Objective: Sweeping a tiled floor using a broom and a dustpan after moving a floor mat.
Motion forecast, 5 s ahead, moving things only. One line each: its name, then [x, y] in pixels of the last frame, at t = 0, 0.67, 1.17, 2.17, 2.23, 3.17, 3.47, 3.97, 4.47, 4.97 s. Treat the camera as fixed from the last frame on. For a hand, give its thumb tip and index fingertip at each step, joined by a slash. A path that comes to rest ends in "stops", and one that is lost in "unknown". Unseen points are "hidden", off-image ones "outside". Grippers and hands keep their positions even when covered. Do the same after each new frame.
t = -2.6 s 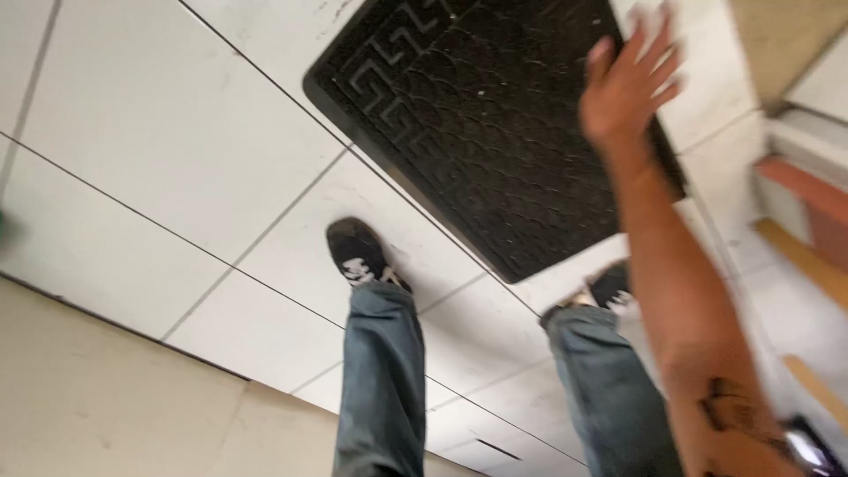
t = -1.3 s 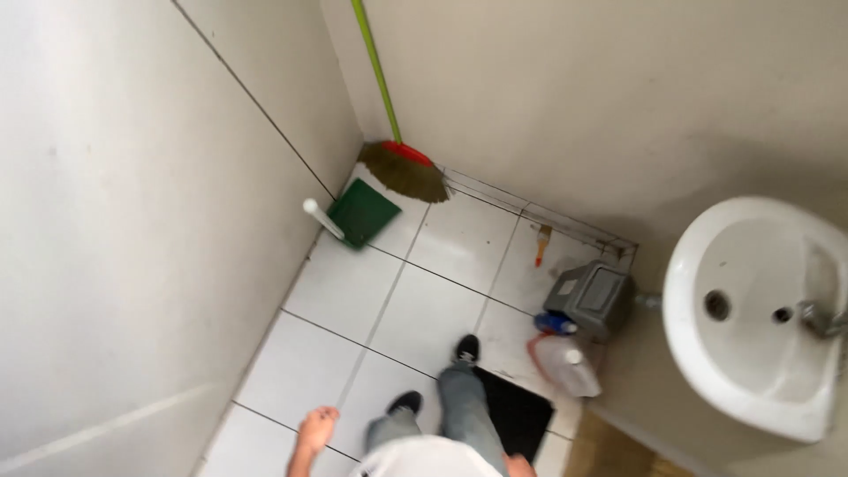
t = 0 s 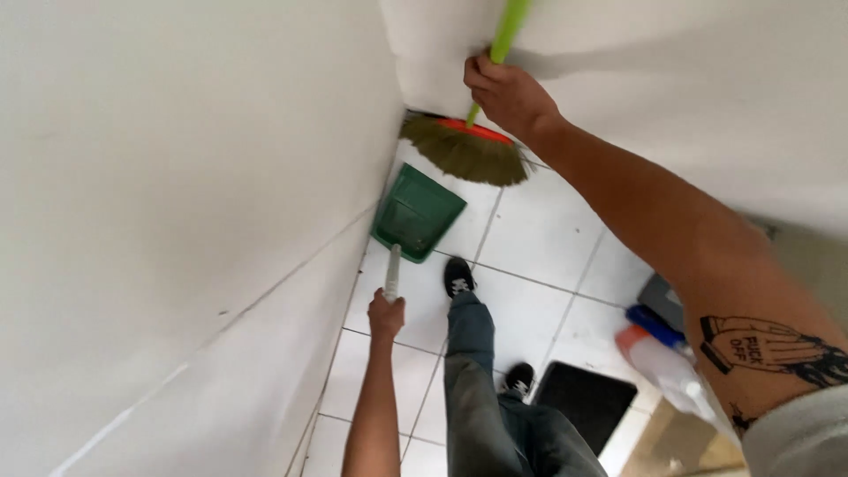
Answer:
broom with green handle and red collar: [473, 131] [567, 252] [610, 459] outside outside outside outside outside outside outside
green dustpan with white handle: [415, 215] [460, 258] [536, 333] [595, 379] [603, 387] [568, 441] outside outside outside outside
left hand: [401, 298]/[392, 291] [386, 344]/[385, 359] [391, 403]/[390, 408] [502, 380]/[489, 381] [514, 391]/[500, 389] outside outside outside outside outside
right hand: [515, 94]/[491, 74] outside/[604, 465] outside outside outside outside outside outside outside outside

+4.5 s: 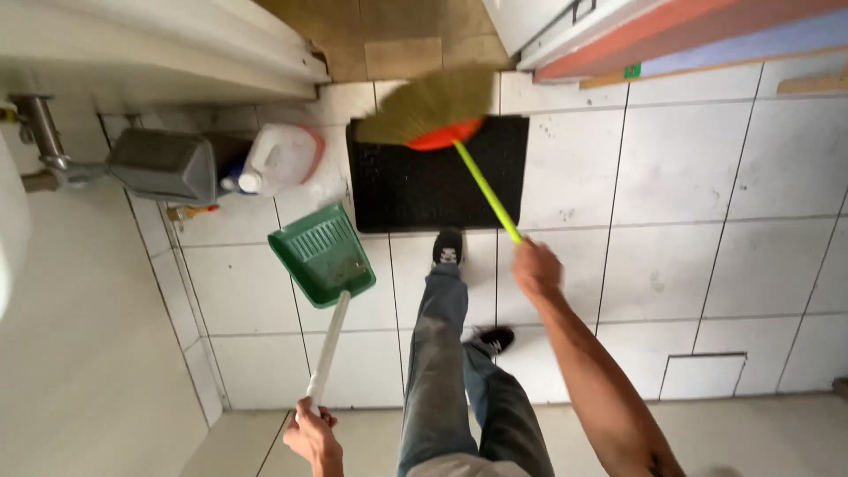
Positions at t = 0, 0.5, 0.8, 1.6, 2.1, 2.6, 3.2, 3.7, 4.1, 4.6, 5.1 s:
broom with green handle and red collar: [447, 134] [539, 202] [522, 193] [602, 245] [572, 178] [566, 287] [629, 227] [529, 333] [440, 307] [511, 347] [585, 385]
green dustpan with white handle: [323, 257] [358, 217] [348, 220] [373, 254] [387, 233] [411, 249] [448, 323] [400, 346] [319, 298] [313, 304] [414, 329]
left hand: [308, 400]/[315, 406] [307, 369]/[318, 372] [299, 369]/[308, 368] [323, 381]/[334, 387] [329, 370]/[333, 366] [344, 376]/[347, 376] outside/[392, 465] outside [248, 468]/[250, 455] [227, 448]/[236, 436] [322, 380]/[321, 369]
right hand: [521, 247]/[519, 250] [588, 346]/[585, 355] [596, 390]/[594, 382] [623, 418]/[620, 422] [602, 331]/[596, 336] [585, 446]/[581, 448] [615, 360]/[618, 347] outside outside [494, 464]/outside outside

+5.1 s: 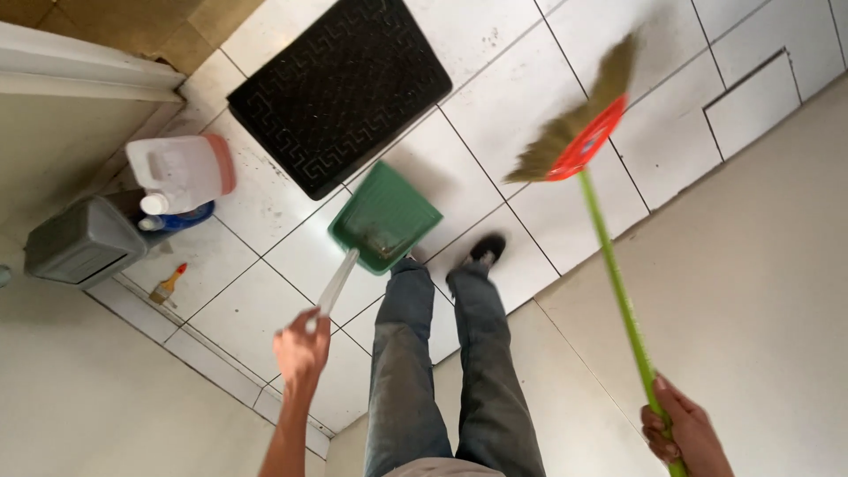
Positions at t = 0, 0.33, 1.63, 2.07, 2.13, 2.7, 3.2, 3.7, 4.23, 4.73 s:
broom with green handle and red collar: [587, 140] [680, 121] [626, 141] [548, 136] [509, 140] [495, 123] [451, 151] [456, 167] [461, 181] [551, 144]
green dustpan with white handle: [383, 219] [428, 185] [423, 173] [421, 173] [420, 173] [410, 174] [402, 176] [396, 185] [382, 186] [389, 184]
left hand: [320, 319]/[319, 313] [372, 239]/[364, 238] [379, 239]/[375, 237] [373, 225]/[372, 228] [373, 224]/[372, 228] [375, 225]/[373, 226] [385, 241]/[386, 247] [360, 269]/[358, 259] [366, 256]/[367, 257] [366, 253]/[367, 255]
right hand: [653, 385]/[642, 378] [703, 354]/[702, 340] [671, 355]/[679, 344] [595, 322]/[589, 314] [569, 327]/[565, 324] [617, 368]/[604, 367] [512, 325]/[512, 316] unknown

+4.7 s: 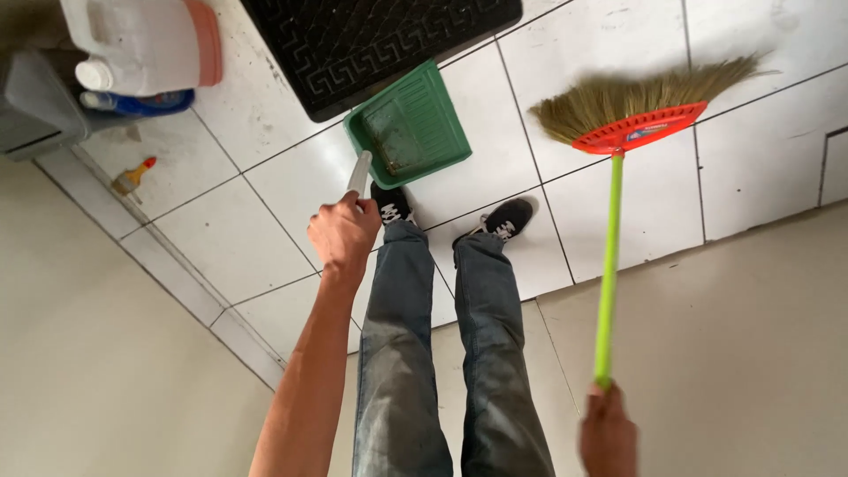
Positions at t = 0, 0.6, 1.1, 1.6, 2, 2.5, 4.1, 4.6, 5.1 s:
broom with green handle and red collar: [636, 130] [616, 132] [506, 174] [629, 172] [518, 181] [490, 162] hidden [619, 328] outside
green dustpan with white handle: [408, 127] [419, 134] [384, 144] [356, 142] [340, 129] [345, 129] hidden [230, 155] [248, 42]
left hand: [356, 210]/[358, 213] [338, 227]/[340, 219] [326, 230]/[327, 222] [286, 231]/[291, 220] [299, 225]/[300, 219] [293, 221]/[297, 214] unknown
right hand: [597, 403]/[600, 390] [622, 438]/[619, 422] [504, 401]/[498, 406] [594, 454]/[588, 444] [487, 404]/[493, 398] outside/[510, 461] unknown

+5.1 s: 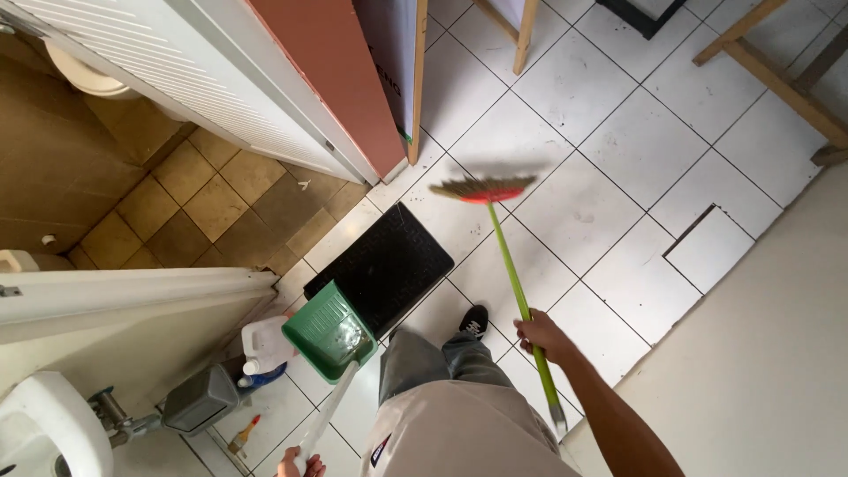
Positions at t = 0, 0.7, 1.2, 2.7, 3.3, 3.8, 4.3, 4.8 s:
broom with green handle and red collar: [490, 195] [442, 159] [519, 196] [488, 386] [592, 280] [534, 396] [607, 318] [659, 356]
green dustpan with white handle: [330, 333] [304, 240] [333, 199] [490, 177] [522, 147] [517, 159] [544, 146] [527, 172]
left hand: [296, 444]/[318, 454] [276, 329]/[286, 340] [274, 271]/[279, 278] [416, 207]/[405, 210] [436, 157]/[426, 158] [453, 143]/[445, 149] [441, 156]/[438, 160] [462, 175]/[453, 182]
right hand: [517, 323]/[519, 325] [493, 276]/[499, 270] [515, 348]/[530, 339] outside [515, 341]/[504, 343] [409, 452]/[418, 444] [544, 361]/[540, 375] [579, 459]/[570, 467]

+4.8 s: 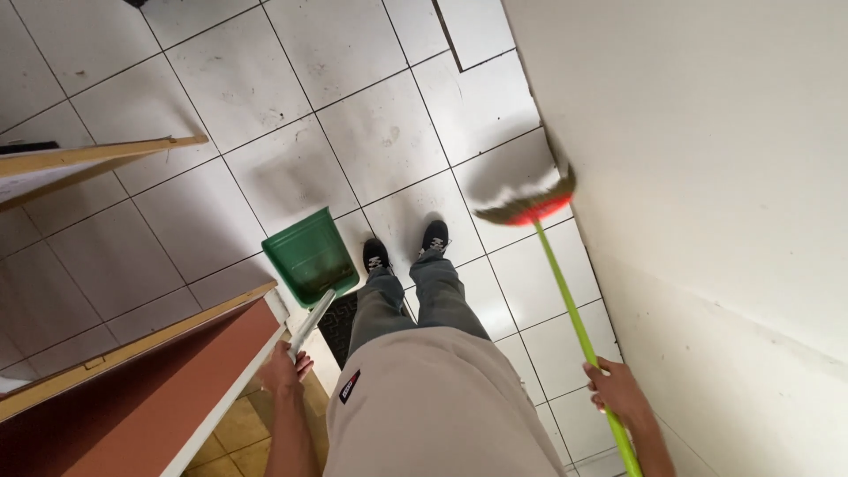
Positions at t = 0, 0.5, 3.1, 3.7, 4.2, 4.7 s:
broom with green handle and red collar: [538, 212] [488, 179] [150, 258] [241, 230] [237, 309] [332, 237]
green dustpan with white handle: [310, 258] [325, 215] hidden [273, 387] [325, 443] [306, 440]
left hand: [288, 345]/[294, 349] [299, 359]/[306, 358] unknown
right hand: [585, 365]/[590, 361] [540, 287]/[545, 291] [290, 250]/[296, 251] [383, 237]/[397, 235] [380, 275]/[388, 275] [490, 260]/[505, 264]

